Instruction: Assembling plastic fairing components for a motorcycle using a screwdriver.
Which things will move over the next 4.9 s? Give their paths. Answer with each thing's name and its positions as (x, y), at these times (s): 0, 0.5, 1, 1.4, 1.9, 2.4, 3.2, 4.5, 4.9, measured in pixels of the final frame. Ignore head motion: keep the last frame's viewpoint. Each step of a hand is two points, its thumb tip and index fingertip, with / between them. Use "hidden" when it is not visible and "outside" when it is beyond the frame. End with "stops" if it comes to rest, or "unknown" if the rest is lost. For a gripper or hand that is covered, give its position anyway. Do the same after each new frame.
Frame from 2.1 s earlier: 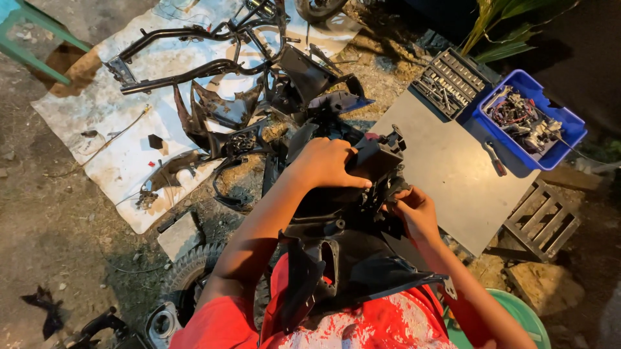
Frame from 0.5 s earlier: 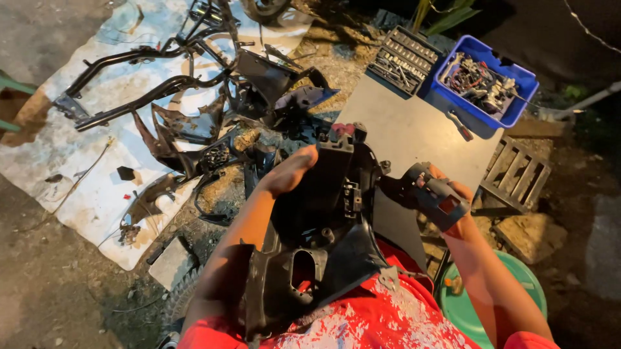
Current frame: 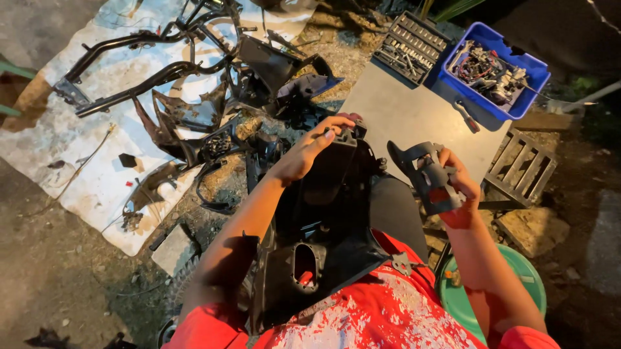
small black plastic hinged cover: (425, 177) (412, 180) (389, 150) (370, 156) (375, 166) (375, 156) (373, 142) stops
left hand: (334, 133)/(354, 128) (329, 143)/(350, 132) (343, 148)/(370, 129) (347, 157)/(350, 95) (359, 161)/(361, 147) (355, 163)/(361, 146) (362, 157)/(361, 155) stops
right hand: (457, 174)/(443, 168) (431, 186)/(431, 174) (411, 155)/(413, 142) (395, 164)/(392, 150) (392, 167)/(389, 153) (392, 167)/(390, 156) (400, 151)/(398, 143) (406, 145)/(401, 137) (402, 151)/(408, 139)

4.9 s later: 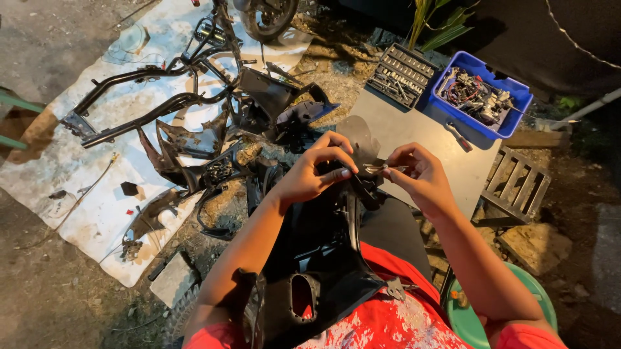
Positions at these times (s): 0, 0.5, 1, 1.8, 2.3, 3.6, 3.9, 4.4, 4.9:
small black plastic hinged cover: (362, 162) (363, 158) (363, 167) (360, 168) (360, 166) (358, 167) (357, 167) (363, 168) (375, 170)
left hand: (351, 177)/(351, 173) (354, 177)/(354, 169) (356, 175)/(351, 163) (356, 177)/(351, 162) (356, 174)/(352, 160) (362, 166)/(354, 155) (360, 165)/(352, 154) (354, 174)/(359, 143) (350, 169)/(355, 134)
right hand: (388, 172)/(392, 161) (392, 173)/(394, 163) (387, 175)/(383, 167) (375, 176)/(371, 164) (368, 184)/(368, 172) (375, 179)/(360, 169) (363, 189)/(359, 170) (376, 181)/(372, 165) (383, 178)/(382, 166)

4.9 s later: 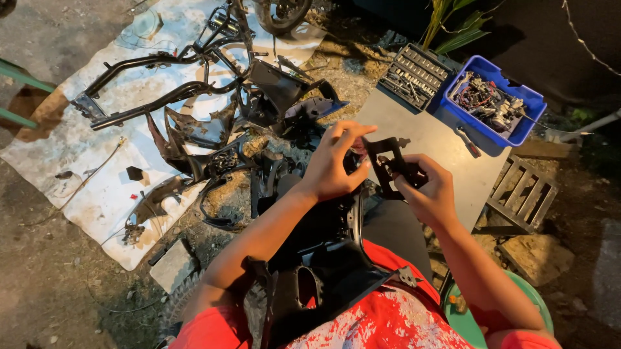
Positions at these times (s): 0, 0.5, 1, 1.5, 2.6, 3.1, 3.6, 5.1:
small black plastic hinged cover: (390, 169) (375, 197) (370, 201) stops
left hand: (366, 165)/(375, 130) (354, 176)/(345, 143) (350, 179)/(348, 145) (352, 179)/(352, 148) (353, 179)/(353, 149) (353, 178)/(351, 149) (353, 180)/(354, 153) (356, 182)/(359, 155)
right hand: (398, 177)/(397, 165) (370, 207)/(375, 191) (363, 227)/(364, 209) (356, 226)/(362, 211) (355, 223)/(360, 214) (365, 225)/(357, 214) (358, 227)/(352, 214) (369, 232)/(356, 224)

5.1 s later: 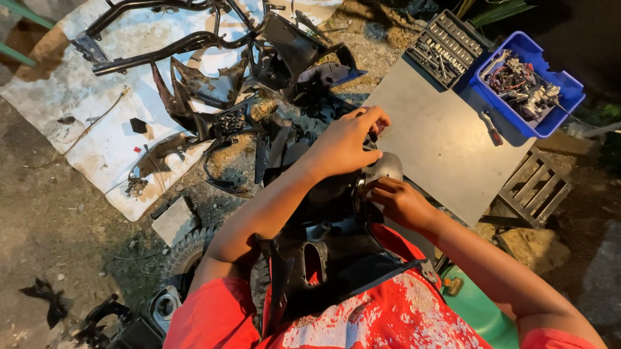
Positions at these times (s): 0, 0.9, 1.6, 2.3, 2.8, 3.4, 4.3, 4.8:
right hand: (382, 208)/(370, 198) (380, 206)/(368, 193) (385, 212)/(371, 198) (375, 206)/(368, 197) (370, 211)/(371, 206) (373, 209)/(368, 198) (366, 202)/(359, 204) (375, 204)/(369, 195)

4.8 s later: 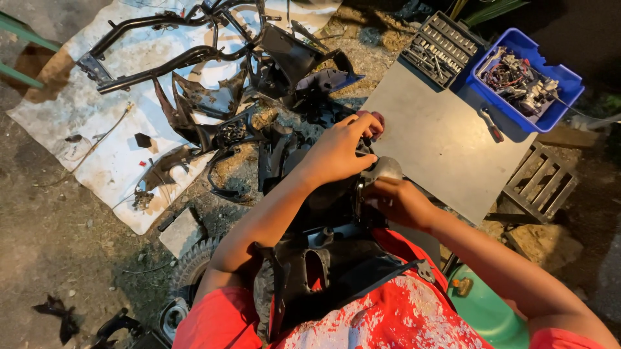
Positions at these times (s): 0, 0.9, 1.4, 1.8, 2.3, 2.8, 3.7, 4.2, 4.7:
large black plastic fairing panel: (326, 237) (367, 198) (401, 163) (401, 129) (416, 118) (417, 108) (400, 111) (388, 124) (387, 128)
small black plastic hinged cover: (384, 181) (425, 164) (453, 129) (437, 125) (454, 126) (441, 126) (447, 108) (436, 114) (435, 119)
red-handled screwdriver: hidden hidden (501, 119) (501, 119) (501, 119) (501, 119) (501, 119) (501, 124) (577, 92)
left hand: (375, 159)/(376, 131) (409, 136)/(413, 107) (429, 114)/(430, 88) (448, 82)/(444, 67) (481, 77)/(479, 66) (472, 89)/(465, 83) (426, 103)/(447, 68) (411, 118)/(413, 77) (408, 118)/(409, 82)
right hand: (372, 205)/(366, 196) (436, 162)/(432, 159) (458, 139)/(452, 137) (458, 129)/(431, 132) (464, 125)/(444, 127) (432, 153)/(431, 154) (503, 135)/(506, 132) (498, 135)/(506, 143) (560, 122)/(563, 121)

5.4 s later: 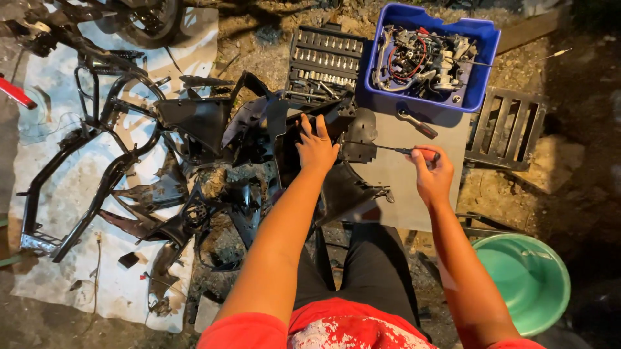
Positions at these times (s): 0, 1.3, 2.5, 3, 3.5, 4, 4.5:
red-handled screwdriver: (398, 149) (381, 150) (374, 151) (371, 161) (377, 159) (382, 137) (391, 140)
right hand: (415, 151)/(417, 147) (412, 148)/(414, 144) (407, 153)/(412, 147) (402, 167)/(406, 161) (407, 165)/(413, 159) (415, 137)/(427, 130) (413, 133)/(426, 138)

